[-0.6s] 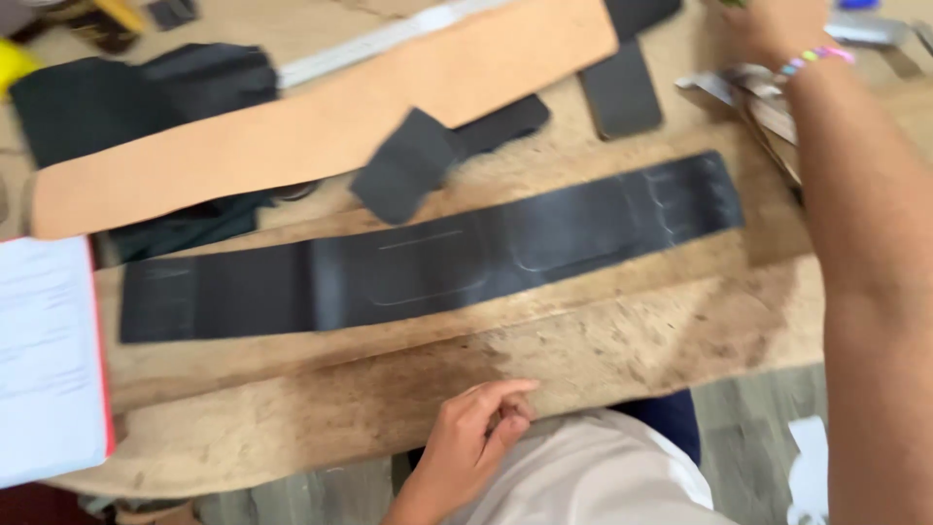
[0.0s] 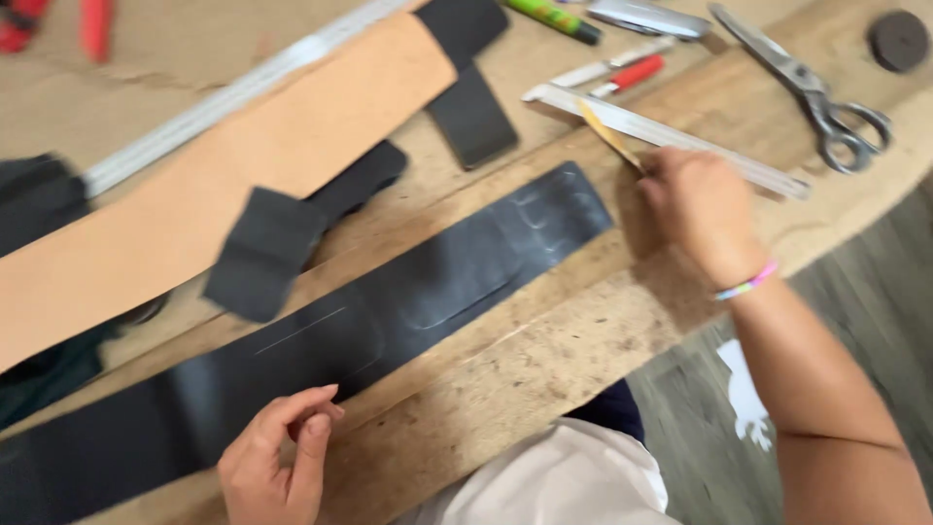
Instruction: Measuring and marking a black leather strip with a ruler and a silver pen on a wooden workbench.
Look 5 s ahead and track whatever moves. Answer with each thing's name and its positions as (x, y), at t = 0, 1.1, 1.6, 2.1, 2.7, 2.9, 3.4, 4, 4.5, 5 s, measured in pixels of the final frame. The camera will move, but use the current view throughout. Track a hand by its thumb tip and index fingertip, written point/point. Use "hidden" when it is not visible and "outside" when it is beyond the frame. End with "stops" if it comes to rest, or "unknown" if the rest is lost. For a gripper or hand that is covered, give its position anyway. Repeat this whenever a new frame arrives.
short steel ruler: (668, 140) (674, 219) (529, 361) (536, 357) (528, 339) (521, 334) (518, 333) (529, 350) (488, 393) (464, 408)
marking pen with long yellowish handle: (618, 143) (755, 308) (586, 448) (681, 340) (592, 157) (620, 226) (619, 226) (646, 223) (564, 501) (568, 492)
left hand: (318, 415)/(333, 392) (431, 364)/(417, 321) (517, 366)/(507, 284) (524, 341)/(502, 275) (516, 326)/(501, 272) (502, 311)/(501, 272) (497, 308)/(500, 272) (518, 338)/(503, 276) (459, 362)/(457, 318) (430, 361)/(432, 321)
right hand: (644, 181)/(654, 170) (715, 371)/(710, 367) (599, 481)/(599, 474) (690, 282)/(681, 326) (529, 168)/(522, 195) (485, 202)/(520, 211) (484, 211)/(517, 222) (522, 182)/(550, 194) (508, 435)/(531, 404) (515, 420)/(522, 407)

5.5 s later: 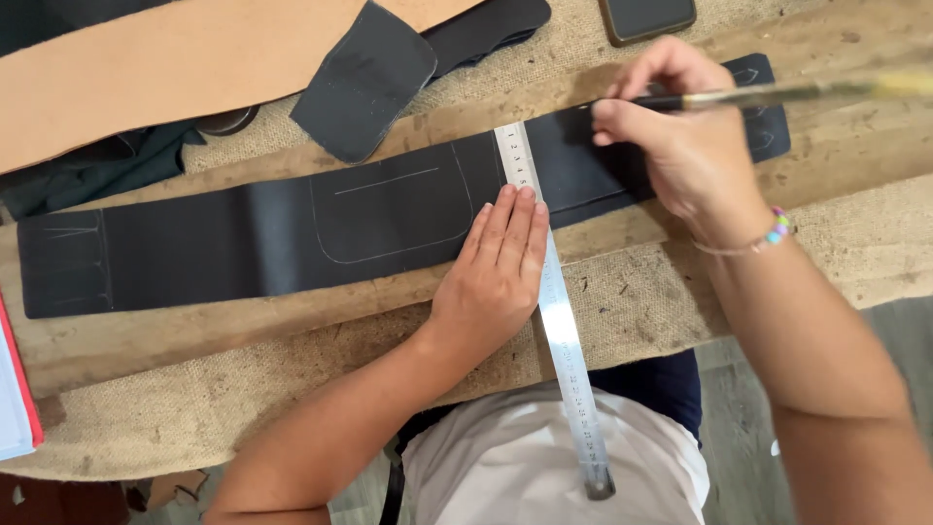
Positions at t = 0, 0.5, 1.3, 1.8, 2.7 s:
short steel ruler: (557, 309) (556, 298) (554, 298) (556, 302) (652, 149)
marking pen with long yellowish handle: (758, 95) (703, 86) (692, 98) (738, 87) (827, 126)
left hand: (528, 252)/(544, 209) (532, 245)/(545, 205) (532, 245)/(546, 202) (550, 243)/(560, 217) (512, 208)/(505, 184)
right hand: (592, 107)/(627, 103) (551, 121)/(574, 120) (545, 128)/(568, 133) (573, 95)/(604, 86) (781, 136)/(777, 77)

